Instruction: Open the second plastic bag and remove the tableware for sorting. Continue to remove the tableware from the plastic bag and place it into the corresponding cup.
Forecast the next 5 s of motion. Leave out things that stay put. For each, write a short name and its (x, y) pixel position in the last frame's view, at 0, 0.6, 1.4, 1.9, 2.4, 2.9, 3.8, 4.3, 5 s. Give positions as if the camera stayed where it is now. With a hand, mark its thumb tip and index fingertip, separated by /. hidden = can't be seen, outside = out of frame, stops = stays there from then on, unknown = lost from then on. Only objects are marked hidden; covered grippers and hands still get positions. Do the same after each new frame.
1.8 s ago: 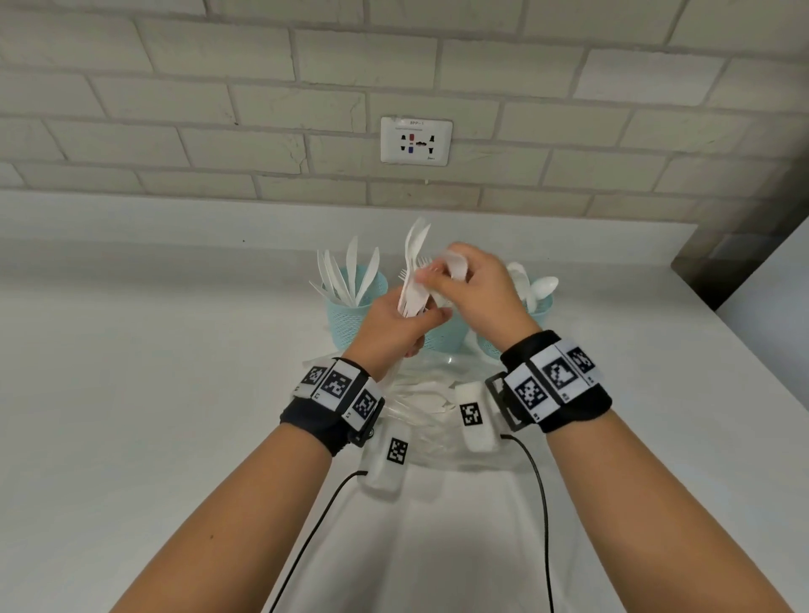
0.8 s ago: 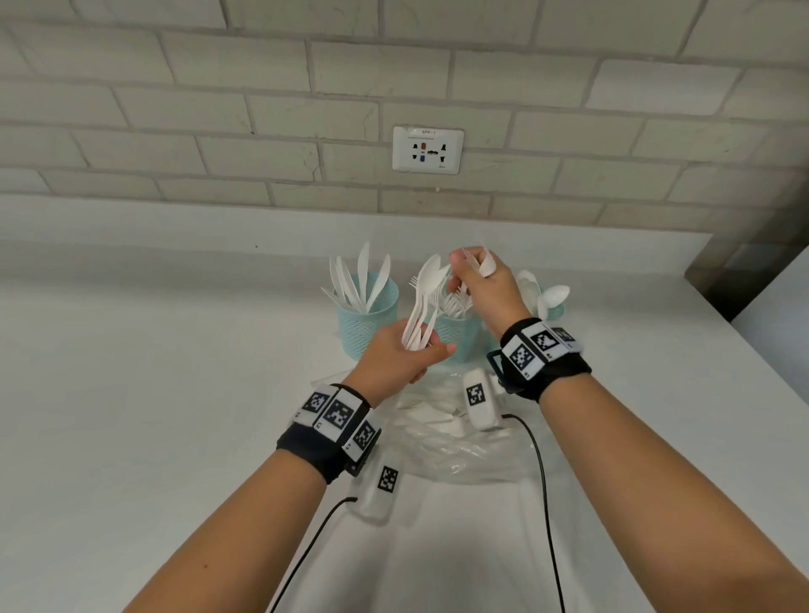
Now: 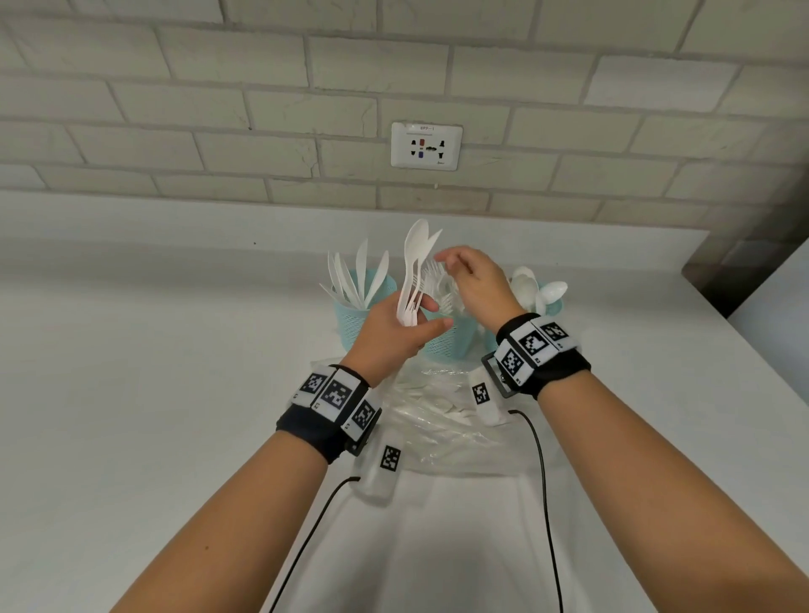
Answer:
bunch of white plastic cutlery: (413, 281) (434, 278) (357, 228) (373, 244) hidden hidden hidden hidden hidden
pair of white plastic spoons: hidden hidden (579, 248) (556, 271) (520, 293) hidden hidden hidden hidden
left hand: (448, 318)/(432, 310) (459, 318)/(444, 317) (355, 136)/(353, 171) (387, 214)/(377, 235) (381, 249)/(379, 247) (417, 428)/(410, 403) (459, 442)/(428, 420) (441, 468)/(433, 418) (459, 462)/(450, 412)
right hand: (452, 253)/(437, 253) (441, 225)/(440, 213) (582, 227)/(594, 217) (547, 251)/(557, 239) (515, 269)/(512, 259) (459, 388)/(450, 397) (501, 426)/(495, 411) (504, 424)/(488, 410) (518, 435)/(499, 416)

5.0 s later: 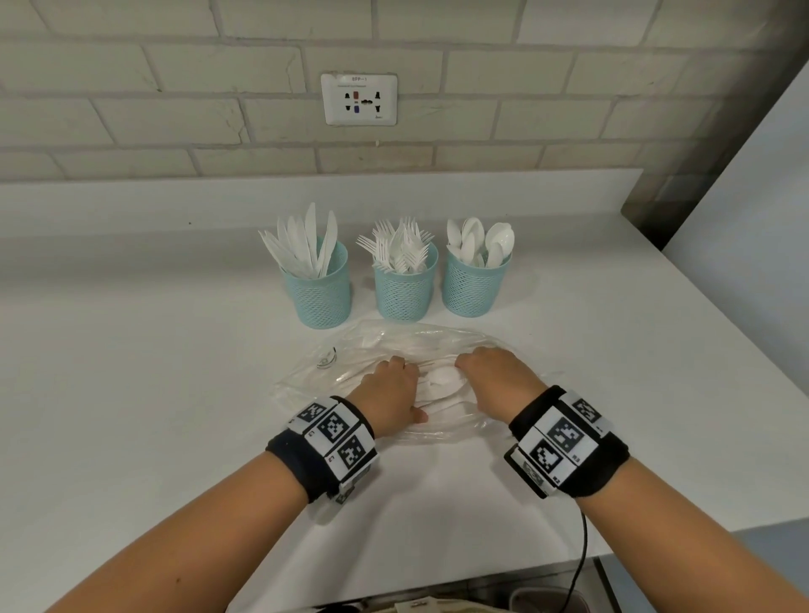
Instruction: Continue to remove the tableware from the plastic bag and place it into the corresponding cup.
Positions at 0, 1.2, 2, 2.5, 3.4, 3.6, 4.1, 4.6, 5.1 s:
clear plastic bag: (423, 382) (402, 374) stops
bunch of white plastic cutlery: (437, 387) (421, 375) (348, 223) (384, 245) (343, 260) (346, 259) (349, 265) (344, 262) (354, 265)
white plastic knife: hidden hidden hidden hidden hidden hidden (395, 216) (384, 213) (405, 199)
left hand: (427, 414)/(415, 369) (414, 399)/(407, 384) (383, 242)/(378, 249) (411, 267)/(408, 264) (368, 266)/(375, 273) (374, 275)/(379, 269) (372, 262)/(386, 271) (371, 266)/(368, 273) (379, 271)/(374, 277)
right hand: (479, 380)/(461, 366) (472, 333)/(444, 322) (438, 260)/(425, 266) (393, 216)/(396, 210) (413, 235)/(420, 245) (406, 221)/(416, 208) (406, 181)/(386, 188) (349, 219)/(361, 230) (372, 204)/(379, 218)

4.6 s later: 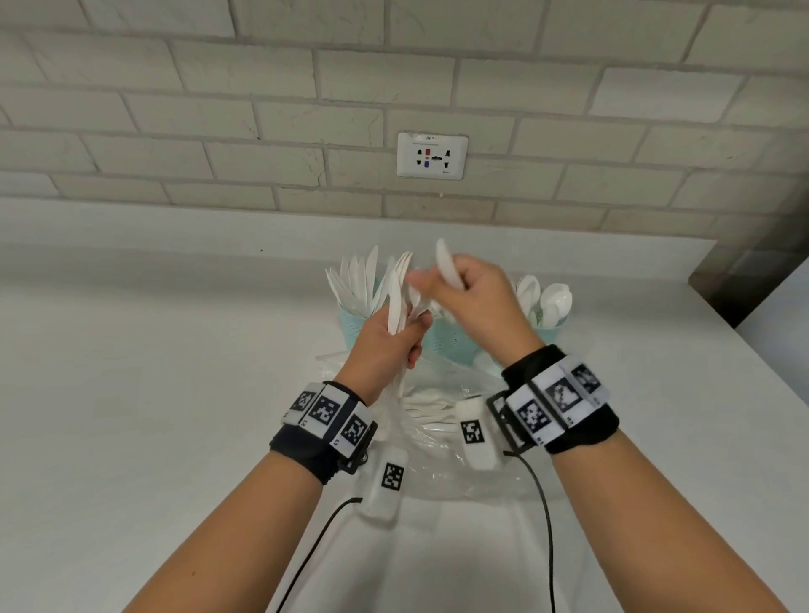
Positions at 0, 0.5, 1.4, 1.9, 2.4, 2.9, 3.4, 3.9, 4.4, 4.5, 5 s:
bunch of white plastic cutlery: (401, 307) (410, 311) (343, 286) (375, 295) (406, 309) (410, 309) (413, 311) (416, 311) (408, 312) (408, 312) (421, 305)
white plastic knife: (447, 268) (469, 257) (384, 258) hidden hidden hidden hidden hidden hidden hidden hidden
few white plastic spoons: hidden hidden hidden hidden (438, 249) (571, 240) hidden hidden hidden hidden hidden
white plastic spoon: hidden hidden hidden hidden hidden hidden hidden (445, 273) (576, 219) (566, 252) hidden
left hand: (427, 314)/(423, 321) (434, 320)/(427, 325) (373, 295)/(370, 302) (402, 300)/(395, 313) (433, 325)/(421, 330) (431, 313)/(422, 326) (437, 316)/(437, 324) (444, 327)/(443, 330) (422, 315)/(430, 332) (420, 314)/(431, 331) (440, 309)/(451, 318)
right hand: (414, 271)/(423, 281) (437, 258)/(441, 271) (369, 265)/(370, 249) (367, 252)/(366, 261) (439, 226)/(432, 221) (614, 199)/(596, 196) (520, 270)/(515, 249) (439, 253)/(444, 262) (601, 180)/(608, 180) (586, 207)/(587, 202) (457, 267)/(458, 263)

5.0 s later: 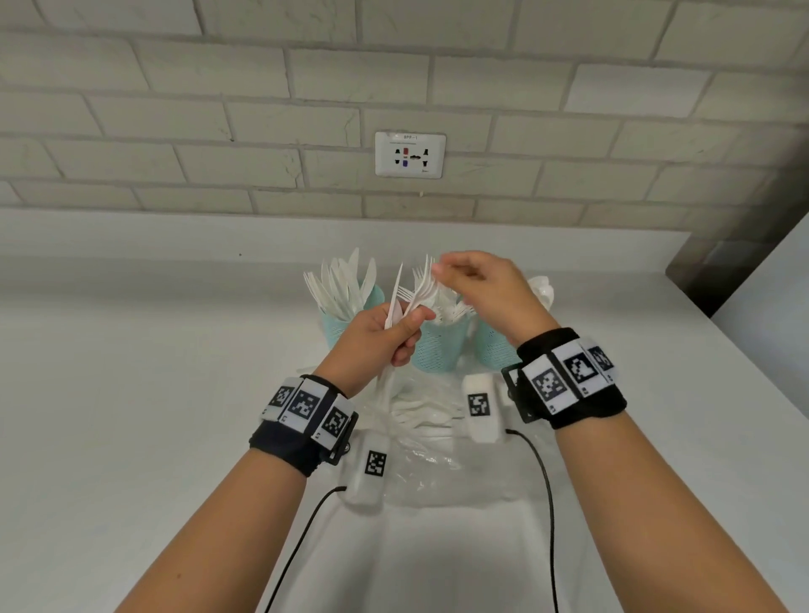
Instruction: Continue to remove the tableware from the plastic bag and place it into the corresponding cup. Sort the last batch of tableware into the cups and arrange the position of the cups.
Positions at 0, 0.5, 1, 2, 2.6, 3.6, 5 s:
clear plastic bag: (449, 442) (449, 442) (449, 442) (426, 453) (426, 426) (428, 430) (427, 434)
bunch of white plastic cutlery: (402, 307) (356, 274) (339, 198) hidden hidden hidden hidden
white plastic fork: hidden (474, 240) (441, 284) hidden hidden hidden hidden
left hand: (421, 310)/(433, 319) (374, 263)/(389, 280) (363, 181)/(363, 192) (411, 418)/(394, 424) (410, 446)/(375, 391) (411, 450)/(385, 394) (409, 445)/(394, 407)
right hand: (437, 267)/(438, 263) (483, 208)/(492, 203) (443, 280)/(444, 264) (443, 442)/(435, 448) (456, 429)/(450, 400) (472, 406)/(465, 395) (462, 413)/(449, 393)

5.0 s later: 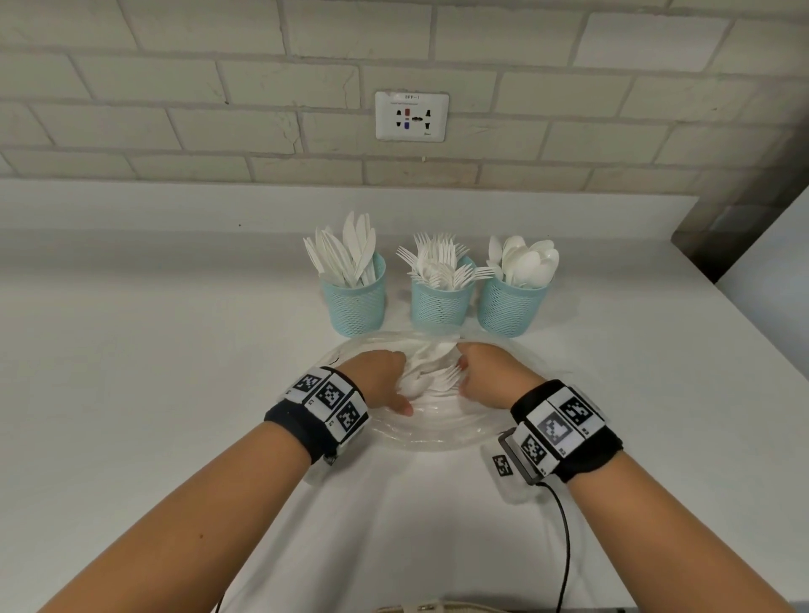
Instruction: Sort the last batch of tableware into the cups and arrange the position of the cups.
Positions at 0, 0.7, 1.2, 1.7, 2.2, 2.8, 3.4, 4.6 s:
bunch of white plastic cutlery: (431, 369) (432, 371) (423, 294) (376, 239) (391, 244) (414, 282) (409, 290) (401, 298)
few white plastic forks: hidden hidden hidden hidden hidden (465, 230) (453, 237) (487, 240)
left hand: (414, 408)/(398, 372) (404, 408)/(404, 384) (421, 346)/(422, 323) (406, 261)/(401, 260) (420, 265)/(414, 270) (448, 309)/(437, 298) (444, 311)/(438, 294) (438, 322)/(424, 317)
right hand: (466, 376)/(453, 358) (499, 358)/(468, 329) (475, 383)/(472, 327) (474, 377)/(459, 338) (445, 305)/(436, 301) (465, 206)/(457, 210) (412, 255)/(428, 239) (488, 210)/(492, 203)

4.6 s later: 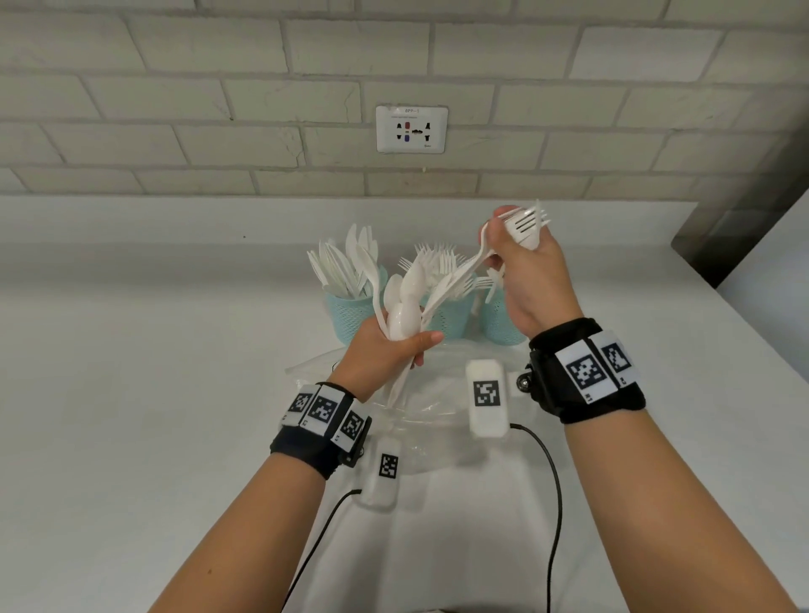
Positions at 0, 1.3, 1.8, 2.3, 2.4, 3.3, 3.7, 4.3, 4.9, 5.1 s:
bunch of white plastic cutlery: (403, 310) (388, 296) (395, 296) (400, 301) (397, 300) (390, 296) (376, 303) (387, 316) stops
white plastic fork: hidden (398, 254) (410, 254) (446, 234) (455, 214) hidden hidden hidden hidden hidden
white plastic knife: hidden hidden hidden hidden hidden (419, 289) (416, 190) hidden hidden hidden
white plastic knife: hidden hidden hidden hidden hidden hidden hidden hidden (398, 296) (400, 276)
left hand: (440, 333)/(426, 328) (419, 312)/(405, 309) (427, 314)/(419, 311) (434, 319)/(430, 311) (431, 318)/(426, 305) (424, 310)/(417, 313) (416, 327)/(404, 317) (418, 342)/(415, 326) (419, 340)/(412, 330) (415, 336)/(407, 326)
right hand: (487, 224)/(491, 217) (426, 231)/(425, 221) (434, 226)/(424, 218) (461, 193)/(444, 184) (484, 168)/(466, 159) (412, 271)/(426, 283) (436, 159)/(429, 165) (390, 276)/(390, 269) (398, 264)/(401, 264) (404, 234)/(407, 234)

